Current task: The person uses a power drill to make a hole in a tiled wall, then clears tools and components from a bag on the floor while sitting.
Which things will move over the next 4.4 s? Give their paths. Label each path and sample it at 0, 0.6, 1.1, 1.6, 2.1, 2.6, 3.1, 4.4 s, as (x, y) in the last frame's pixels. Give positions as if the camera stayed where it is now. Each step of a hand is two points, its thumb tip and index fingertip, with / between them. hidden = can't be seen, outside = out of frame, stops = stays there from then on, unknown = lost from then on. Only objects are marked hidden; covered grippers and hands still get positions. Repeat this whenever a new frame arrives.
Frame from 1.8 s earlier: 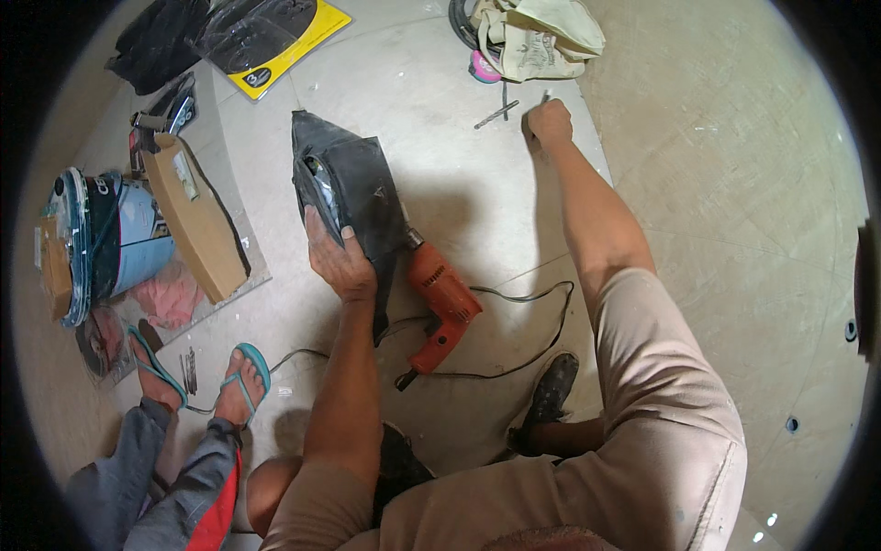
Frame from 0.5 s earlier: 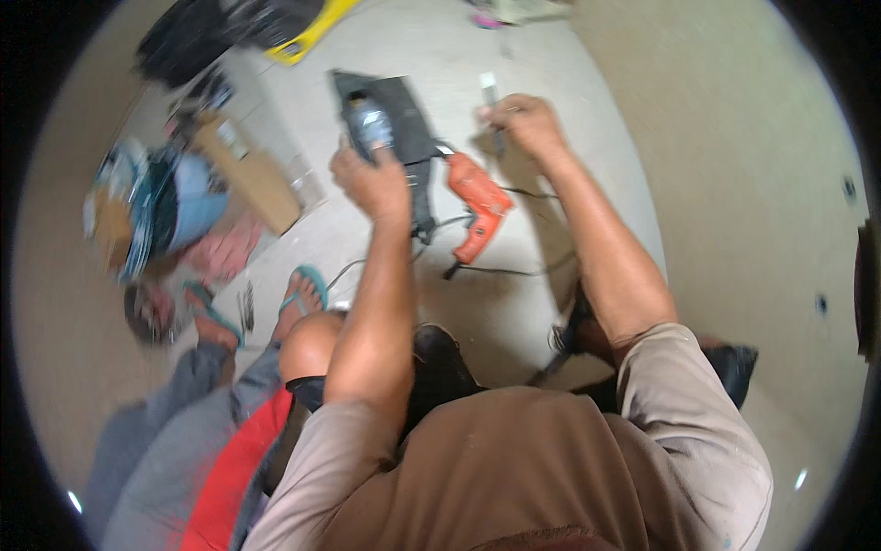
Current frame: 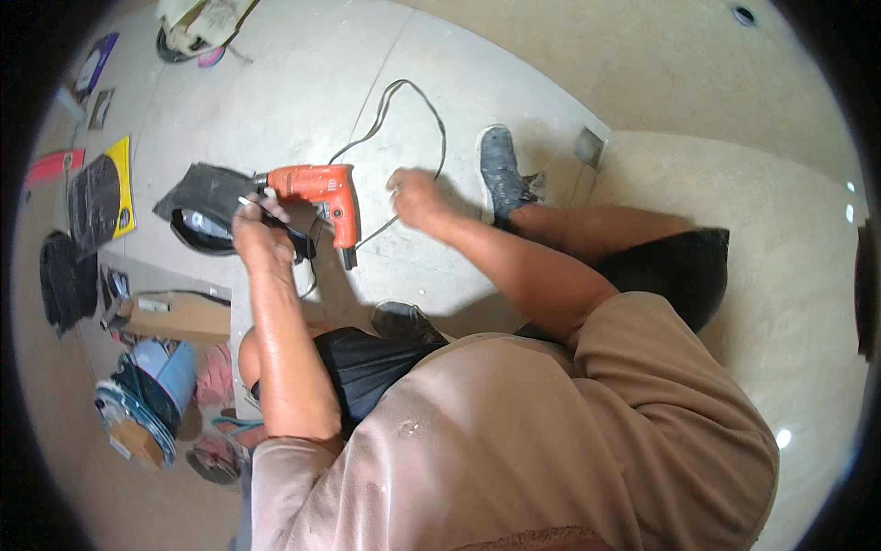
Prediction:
bunch of metal drill bits: (271, 218) (225, 288) (350, 176) (221, 281) (221, 282) (223, 239) (224, 296) (310, 326)
cream cloth tote bag: (204, 19) (204, 19) (204, 19) (204, 19) (204, 19) (204, 19) (204, 19) (182, 10)
left hand: (253, 202)/(259, 195) (198, 300)/(195, 298) (345, 199)/(335, 188) (206, 287)/(200, 284) (186, 296)/(184, 291) (213, 229)/(211, 225) (214, 283)/(215, 279) (296, 331)/(287, 325)
right hand: (404, 197)/(393, 189) (187, 213)/(180, 184) (329, 192)/(322, 151) (403, 107)/(405, 93) (407, 170)/(402, 158) (587, 132)/(588, 115) (566, 252)/(570, 238) (191, 7)/outside

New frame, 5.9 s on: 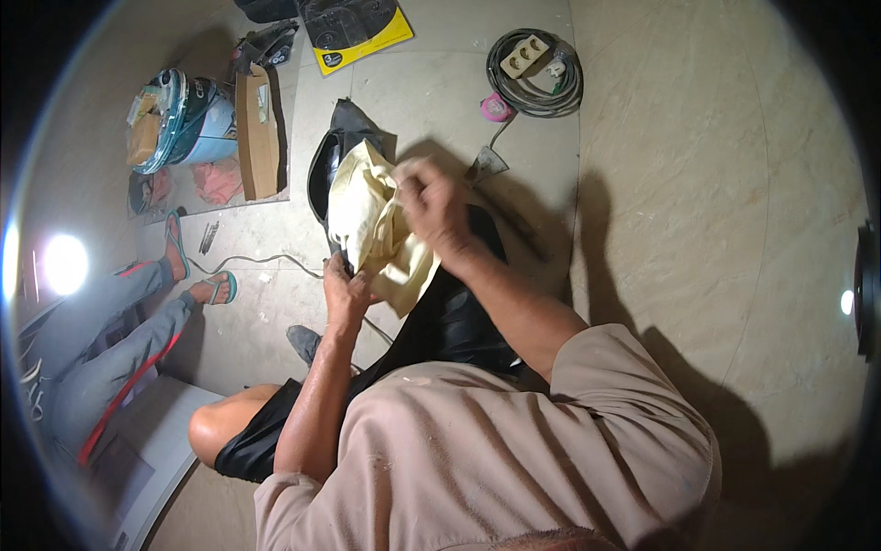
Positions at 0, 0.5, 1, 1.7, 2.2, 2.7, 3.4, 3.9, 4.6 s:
cream cloth tote bag: (381, 227) (381, 261) (373, 223) (360, 210) (334, 206) (352, 198) (352, 219) (359, 225) (352, 230)
coiled gray extension cord with socket strip: (534, 72) (530, 74) (484, 86) (454, 71) (368, 229) (390, 180) (391, 172) (397, 185) (399, 195)
green-handled screwdriver: hidden hidden (553, 90) (553, 90) (553, 90) (553, 90) (553, 90) (557, 89) (370, 231)
left hand: (366, 267)/(364, 258) (356, 296)/(356, 285) (350, 240)/(339, 222) (311, 204)/(312, 201) (315, 202)/(318, 194) (360, 230)/(365, 223) (312, 205)/(325, 209) (302, 221)/(312, 222) (297, 227)/(308, 230)
right hand: (406, 179)/(410, 178) (541, 96)/(549, 107) (523, 102)/(536, 102) (527, 62)/(518, 67) (392, 213)/(397, 201) (390, 103)/(373, 110) (473, 107)/(486, 105) (537, 97)/(566, 92) (427, 184)/(445, 160)

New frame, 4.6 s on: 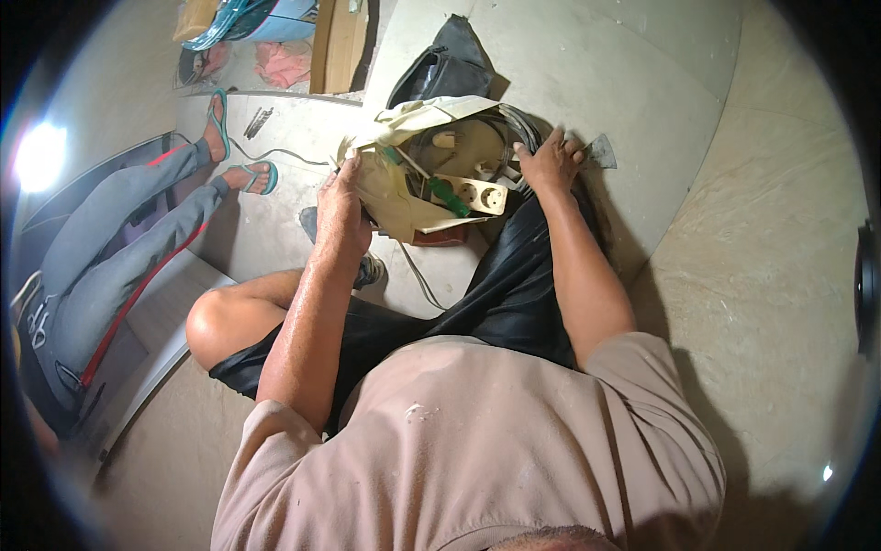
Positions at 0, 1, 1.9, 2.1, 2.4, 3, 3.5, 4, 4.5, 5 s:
dark gray zippered waist pouch: (447, 69) (447, 69) (447, 69) (447, 69) (447, 69) (420, 95) (460, 95) (465, 38) (368, 206) (367, 189)
cream cloth tote bag: (420, 168) (424, 190) (458, 194) (366, 205) (311, 239) (285, 181) (318, 186) (318, 192) (318, 176) (324, 149)
coiled gray extension cord with socket strip: (489, 165) (487, 176) (468, 135) (367, 165) (266, 226) (243, 184) (291, 175) (307, 166) (362, 109) (390, 109)
left hand: (354, 158)/(368, 159) (336, 159)/(350, 146) (448, 169)/(453, 163) (382, 240)/(364, 194) (286, 247)/(282, 228) (262, 213)/(252, 194) (298, 182)/(301, 174) (291, 179)/(299, 166) (289, 177)/(301, 169) (298, 185)/(317, 186)
right hand: (523, 147)/(553, 129) (517, 158)/(552, 128) (517, 207)/(522, 179) (436, 267)/(424, 238) (373, 227)/(363, 218) (384, 97)/(462, 68) (461, 93)/(489, 78) (474, 39)/(466, 23) (371, 183)/(370, 164) (375, 132)/(383, 133)

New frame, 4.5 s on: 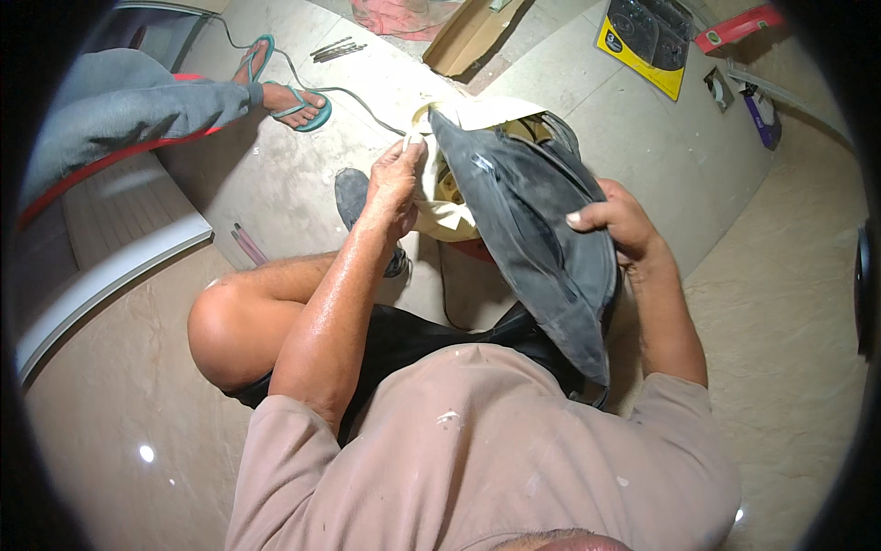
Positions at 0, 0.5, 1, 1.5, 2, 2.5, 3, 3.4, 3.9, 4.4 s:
dark gray zippered waist pouch: (537, 227) (476, 193) (431, 157) (433, 159) (428, 158) (455, 172) (472, 161) (502, 198) (508, 189) (514, 199)
cream cloth tote bag: (454, 158) (482, 137) (442, 166) (444, 162) (445, 161) (471, 170) (492, 175) (490, 195) (498, 188) (509, 182)
coiled gray extension cord with socket strip: (553, 135) (567, 149) (493, 144) (506, 144) (505, 144) (538, 165) (554, 172) (582, 200) (583, 185) (594, 166)
green-handled screwdriver: hidden hidden hidden (483, 166) (482, 165) (509, 184) hidden hidden hidden hidden
left hand: (422, 138)/(431, 137) (439, 156)/(445, 167) (353, 156)/(364, 161) (366, 155)/(375, 160) (371, 148)/(379, 154) (405, 136)/(413, 147) (423, 144)/(435, 156) (443, 197)/(424, 184) (450, 166)/(446, 163) (471, 228)/(448, 186)
right hand: (582, 220)/(557, 193) (506, 146)/(501, 148) (574, 184)/(573, 194) (575, 92)/(569, 89) (475, 3)/outside (559, 159)/(581, 141) (452, 158)/(475, 147) (519, 183)/(525, 174) (526, 173)/(542, 155) (532, 155)/(535, 146)

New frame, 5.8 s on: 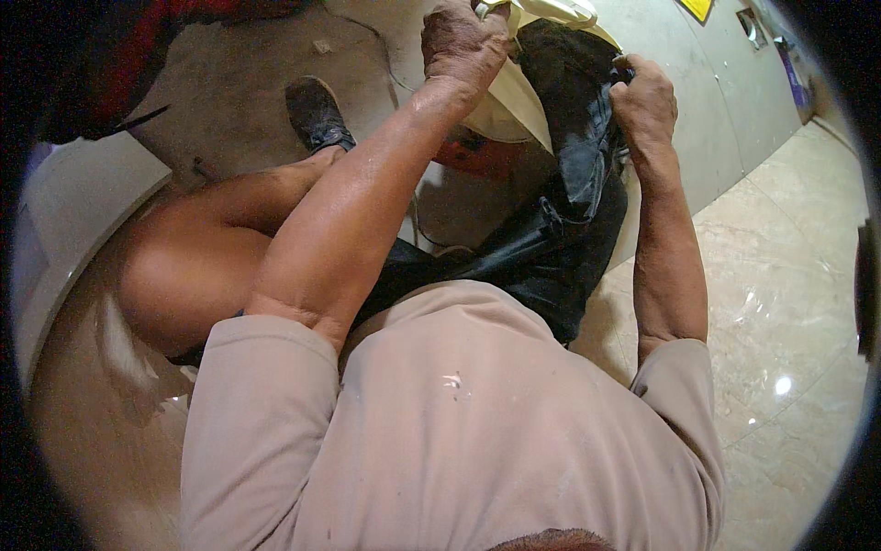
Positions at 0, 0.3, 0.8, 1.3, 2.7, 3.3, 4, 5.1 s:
dark gray zippered waist pouch: (575, 117) (556, 130) (551, 158) stops
cream cloth tote bag: (516, 76) (513, 74) (517, 51) (512, 53) (522, 80) stops
coiled gray extension cord with socket strip: hidden (631, 104) (605, 103) (603, 90) hidden hidden (598, 124) (598, 124)
yellow and black blister package: (695, 8) (695, 8) (695, 8) (695, 8) (695, 8) (695, 8) (695, 8) outside
white cigarette: hidden hidden hidden hidden (595, 187) (608, 214) (480, 228) hidden
left hand: outside (493, 2)/(477, 8) (483, 19)/(475, 24) (488, 29)/(479, 27) (554, 199)/(562, 172) (556, 237)/(562, 207) (469, 228)/(483, 211) (430, 7)/outside
right hand: (624, 81)/(621, 61) (565, 64)/(564, 55) (475, 52)/(478, 38) (480, 41)/(486, 32) (616, 225)/(621, 187) (620, 227)/(619, 209) (514, 216)/(502, 212) outside

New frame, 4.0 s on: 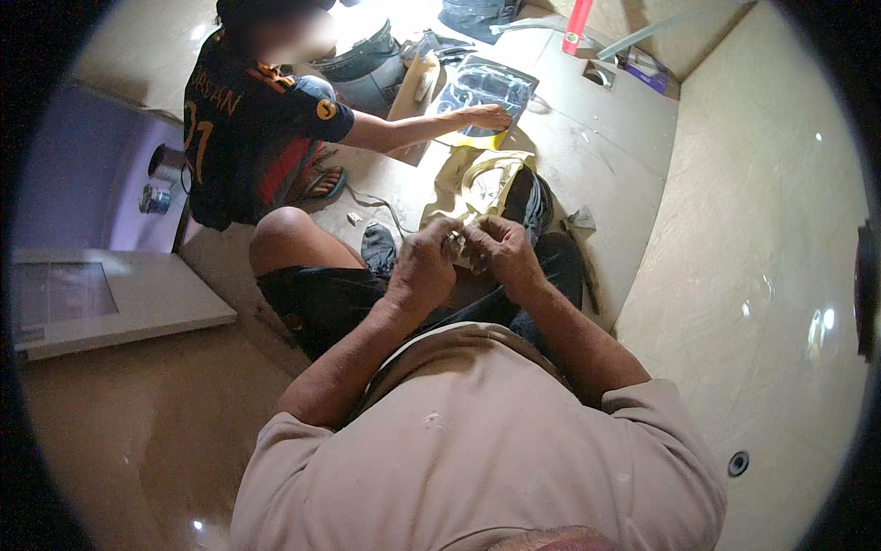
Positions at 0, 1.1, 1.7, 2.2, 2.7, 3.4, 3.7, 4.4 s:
yellow and black blister package: (485, 101) (448, 120) (446, 112) (463, 106) (508, 99) (493, 99) (545, 35) (525, 73)
white cigarette: (460, 240) hidden (420, 161) (414, 155) (329, 270) (258, 238) (280, 213) (382, 121)
left hand: (451, 235)/(454, 222) (417, 179)/(421, 165) (417, 165)/(422, 155) (413, 160)/(422, 153) (327, 270)/(333, 273) (264, 247)/(274, 249) (306, 178)/(317, 183) (392, 121)/(386, 133)
right hand: (475, 225)/(472, 234) (475, 138)/(488, 145) (472, 135)/(474, 135) (482, 128)/(486, 129) (543, 117)/(544, 116) (519, 92)/(529, 96) (546, 34)/(552, 29) (651, 221)/(649, 221)

